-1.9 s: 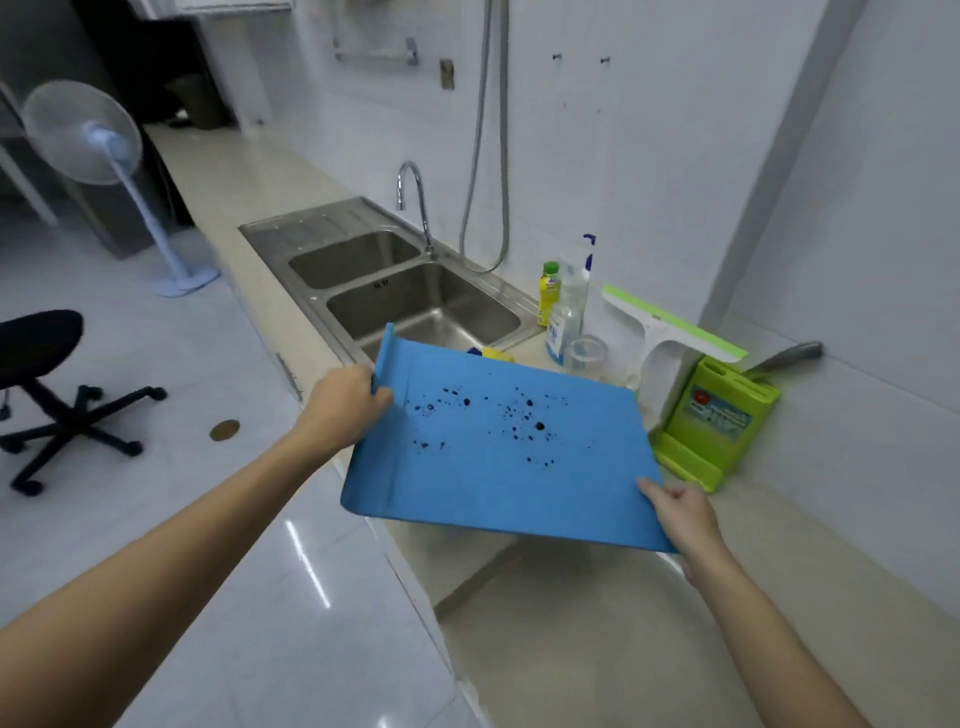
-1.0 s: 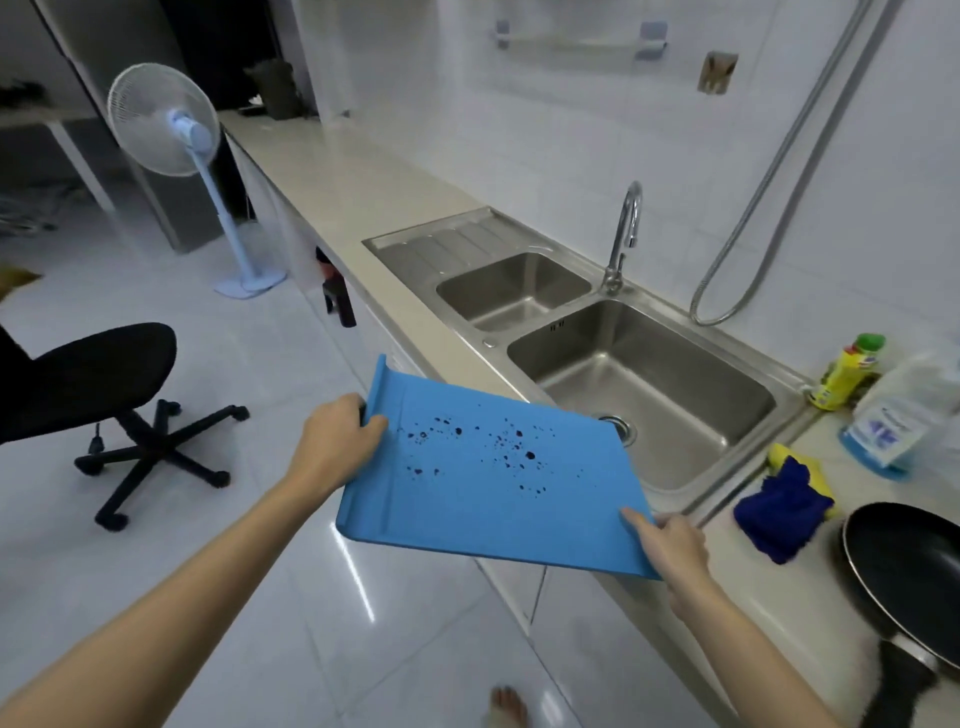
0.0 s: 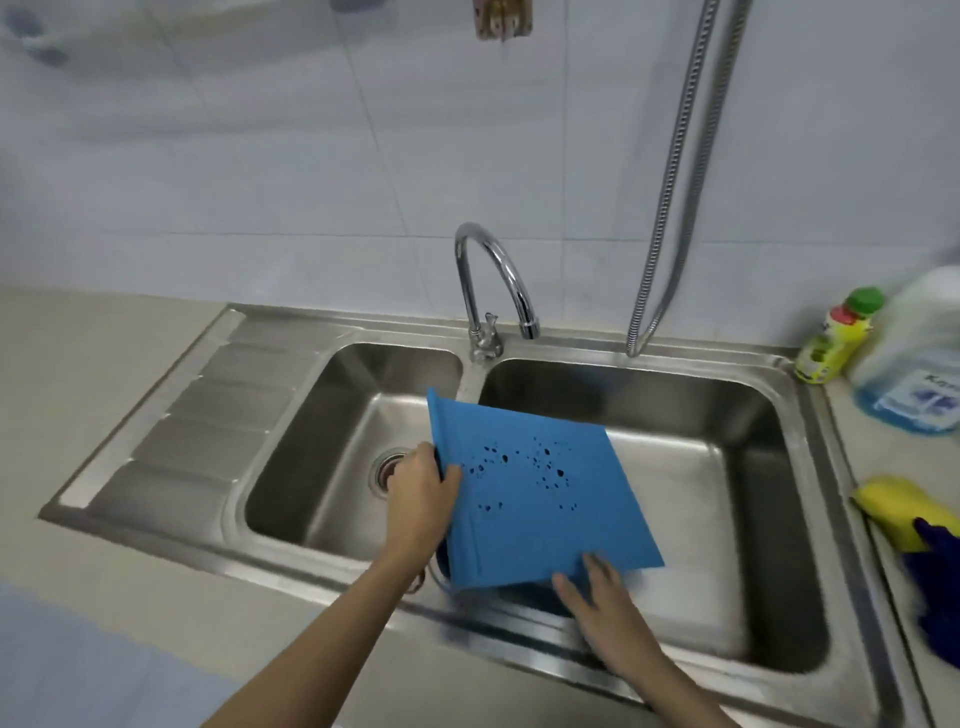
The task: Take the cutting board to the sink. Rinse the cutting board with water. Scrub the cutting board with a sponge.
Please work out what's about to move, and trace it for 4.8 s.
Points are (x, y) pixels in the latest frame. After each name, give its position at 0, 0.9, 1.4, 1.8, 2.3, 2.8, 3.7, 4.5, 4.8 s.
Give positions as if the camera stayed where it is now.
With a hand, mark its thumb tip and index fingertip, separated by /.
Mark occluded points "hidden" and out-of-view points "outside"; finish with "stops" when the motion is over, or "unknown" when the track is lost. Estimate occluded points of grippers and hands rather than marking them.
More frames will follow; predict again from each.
blue plastic cutting board: (540, 492) (498, 467) (484, 465) (490, 468) (494, 469) (496, 469) (509, 478) (520, 475) (518, 474)
yellow sponge: (905, 509) (905, 509) (905, 509) (905, 509) (905, 509) (905, 509) (905, 509) (797, 403) (586, 461)
left hand: (449, 461)/(443, 476) (444, 433)/(438, 427) (444, 436)/(447, 434) (444, 437)/(448, 433) (442, 437)/(446, 431) (439, 443)/(444, 433) (450, 434)/(440, 430) (443, 439)/(450, 423) (450, 437)/(454, 424)
right hand: (551, 570)/(583, 545) (463, 501)/(508, 520) (477, 319)/(495, 303) (480, 331)/(475, 335) (482, 328)/(474, 340) (483, 330)/(475, 337) (778, 512)/(796, 495) (788, 411)/(818, 389) (584, 439)/(602, 419)

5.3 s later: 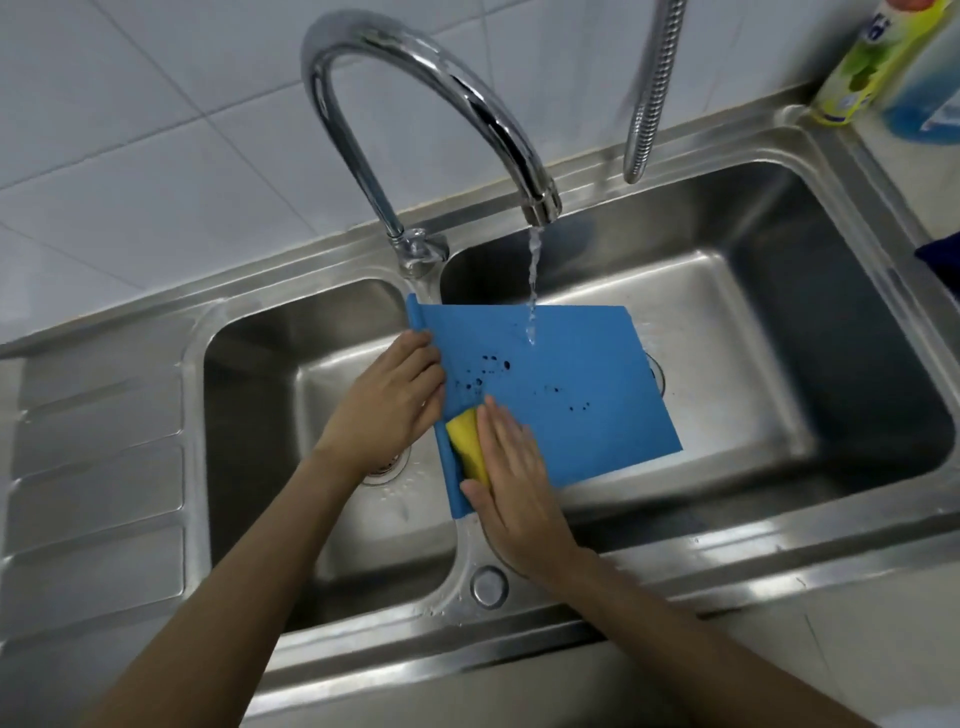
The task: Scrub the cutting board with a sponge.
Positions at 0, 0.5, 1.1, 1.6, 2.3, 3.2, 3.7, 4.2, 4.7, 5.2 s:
yellow sponge: (468, 444) (589, 393) (480, 391) (542, 376) (590, 368) (512, 449) (610, 417) (588, 355) (495, 335) (608, 393)
right hand: (463, 465)/(476, 404) (570, 393)/(602, 368) (480, 419)/(479, 385) (527, 399)/(543, 363) (578, 384)/(595, 361) (501, 475)/(515, 430) (604, 429)/(618, 425) (585, 367)/(593, 361) (486, 351)/(497, 325) (598, 417)/(614, 391)

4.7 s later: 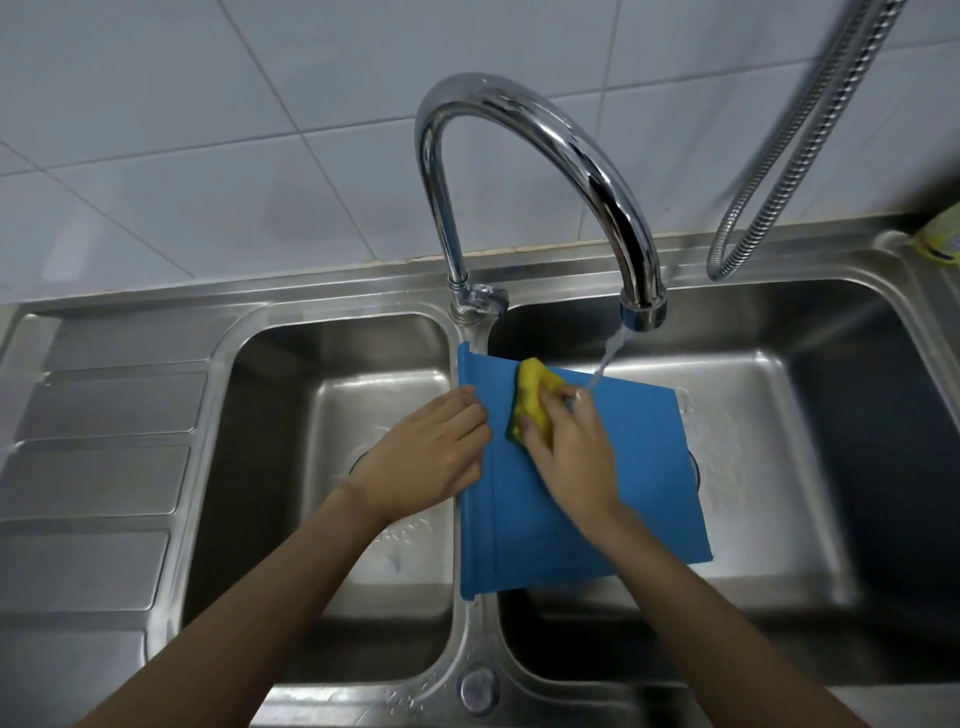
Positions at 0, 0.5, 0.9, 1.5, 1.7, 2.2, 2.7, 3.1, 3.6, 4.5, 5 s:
blue plastic cutting board: (578, 474) (572, 469) (575, 473) (582, 470) (572, 470) (577, 474) (588, 475) (581, 543) (690, 608) (560, 505) (570, 496)
yellow sponge: (535, 399) (640, 484) (610, 504) (545, 503) (666, 488) (562, 405) (548, 504) (666, 569) (786, 673) (647, 546) (545, 569)
left hand: (479, 440)/(477, 440) (477, 440)/(477, 438) (477, 443)/(477, 438) (480, 444)/(479, 443) (483, 442)/(483, 439) (489, 455)/(477, 448) (452, 459)/(474, 454) (500, 553)/(494, 542) (715, 644)/(660, 554) (488, 486)/(441, 409) (469, 497)/(423, 452)
right hand: (524, 416)/(540, 389) (626, 509)/(647, 484) (602, 535)/(617, 501) (545, 543)/(549, 499) (665, 531)/(674, 505) (557, 427)/(567, 395) (537, 543)/(550, 493) (648, 548)/(671, 565) (738, 610)/(751, 609) (646, 568)/(653, 547) (526, 608)/(551, 559)

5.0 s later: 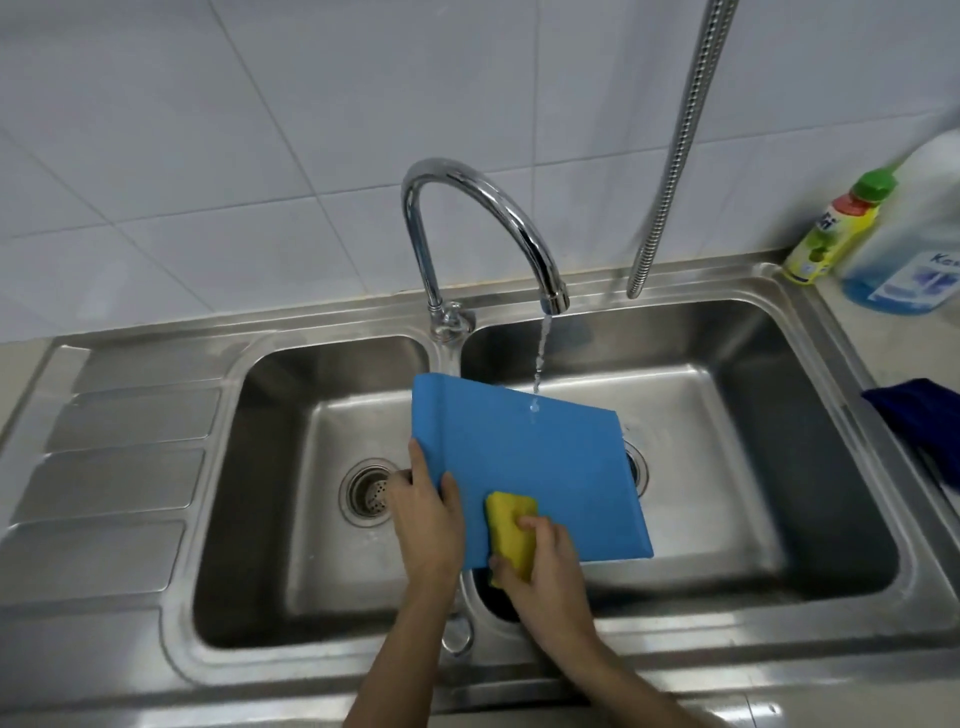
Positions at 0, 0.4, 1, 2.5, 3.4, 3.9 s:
blue plastic cutting board: (528, 470) (531, 456) (529, 451) (529, 446) (538, 445) (529, 439)
yellow sponge: (510, 531) (513, 496) (617, 460) (569, 380) (622, 486) (578, 485)
left hand: (446, 473)/(407, 438) (455, 464)/(422, 426) (452, 465)/(432, 425) (458, 469)/(443, 419) (456, 453)/(440, 416) (457, 457)/(440, 417)
right hand: (494, 561)/(516, 526) (496, 517)/(530, 476) (598, 468)/(628, 451) (564, 397)/(579, 368) (618, 494)/(621, 483) (576, 484)/(585, 479)

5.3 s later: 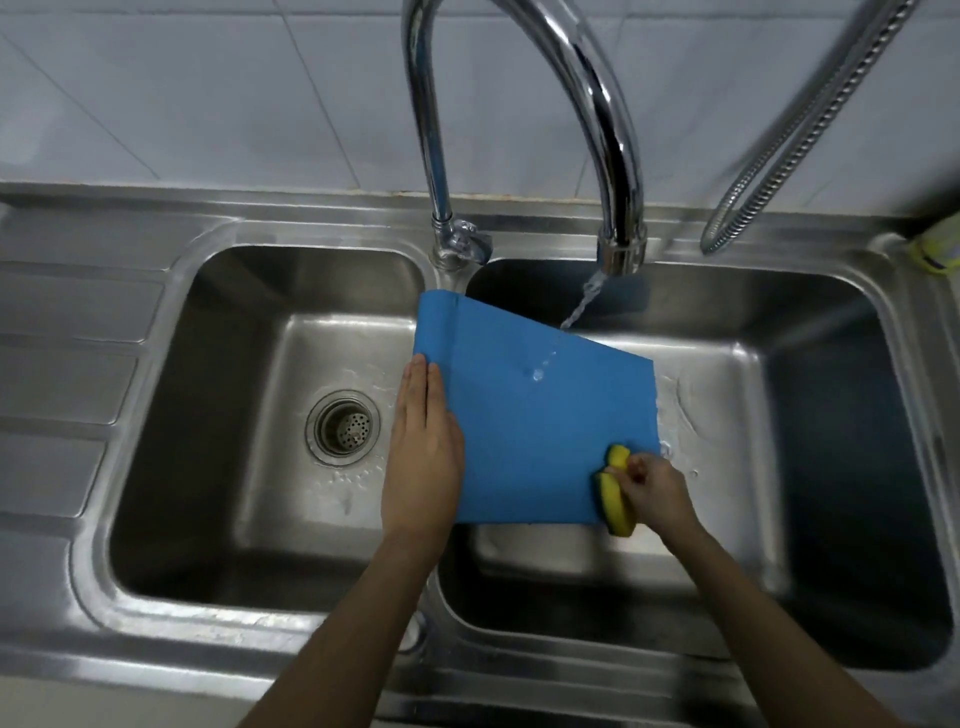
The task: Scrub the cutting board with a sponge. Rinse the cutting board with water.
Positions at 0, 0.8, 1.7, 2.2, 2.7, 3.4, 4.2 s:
blue plastic cutting board: (537, 419) (540, 427) (552, 422) (536, 413) (540, 421) (556, 429) (612, 469)
yellow sponge: (617, 489) outside outside stops
left hand: (442, 414)/(428, 367) (440, 415)/(429, 365) (447, 410)/(432, 359) (443, 409)/(427, 360) (445, 409)/(427, 361) (445, 456)/(445, 381) (580, 474)/(546, 453)
right hand: (605, 469)/(624, 480) outside (471, 427)/(494, 371) (605, 416)/(643, 424) (483, 455)/(514, 396) (503, 519)/(526, 427) (653, 398)/(737, 299)

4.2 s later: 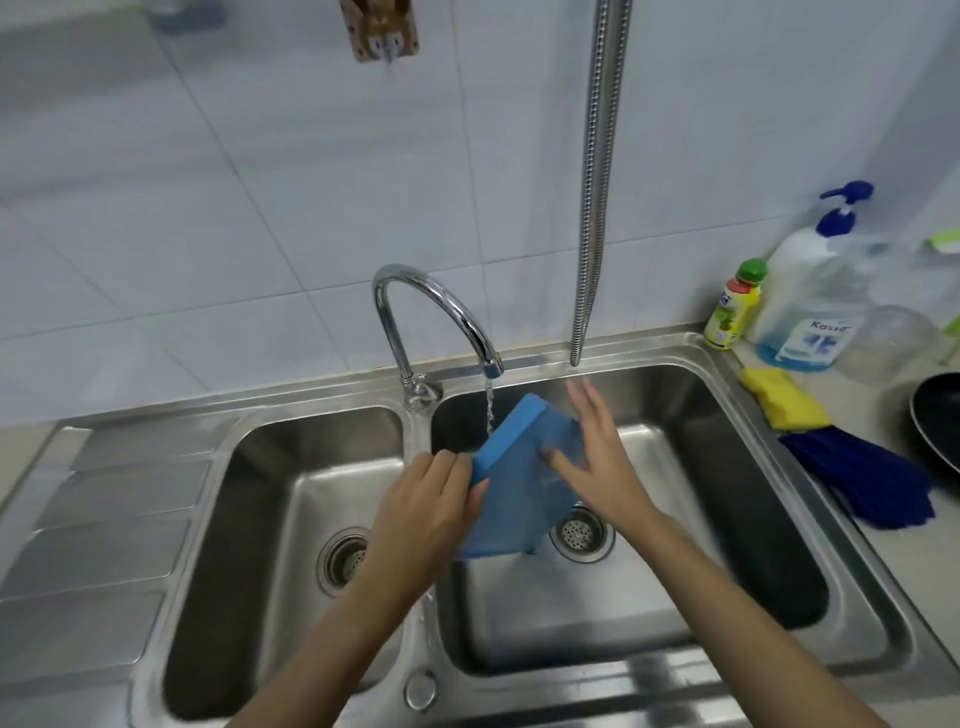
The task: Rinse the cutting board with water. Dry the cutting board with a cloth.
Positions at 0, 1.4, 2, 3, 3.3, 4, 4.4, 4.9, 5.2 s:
blue plastic cutting board: (518, 483) (500, 497) (510, 503) (508, 508) (506, 508) (507, 512) (495, 512) (507, 523) (511, 524)
dark blue cloth: (864, 474) (864, 474) (864, 474) (864, 474) (864, 474) (864, 474) (864, 474) (864, 474) (832, 459)
left hand: (485, 471)/(469, 468) (431, 483)/(434, 465) (419, 502)/(429, 489) (427, 519)/(433, 503) (422, 516)/(430, 505) (425, 508)/(437, 496) (424, 509)/(428, 513) (439, 494)/(424, 502) (449, 490)/(429, 498)
right hand: (540, 445)/(568, 382) (507, 481)/(530, 458) (519, 522)/(561, 519) (448, 519)/(462, 481) (554, 510)/(586, 510) (412, 383)/(426, 359) (425, 362)/(430, 367) (720, 521)/(716, 506) (828, 485)/(876, 453)

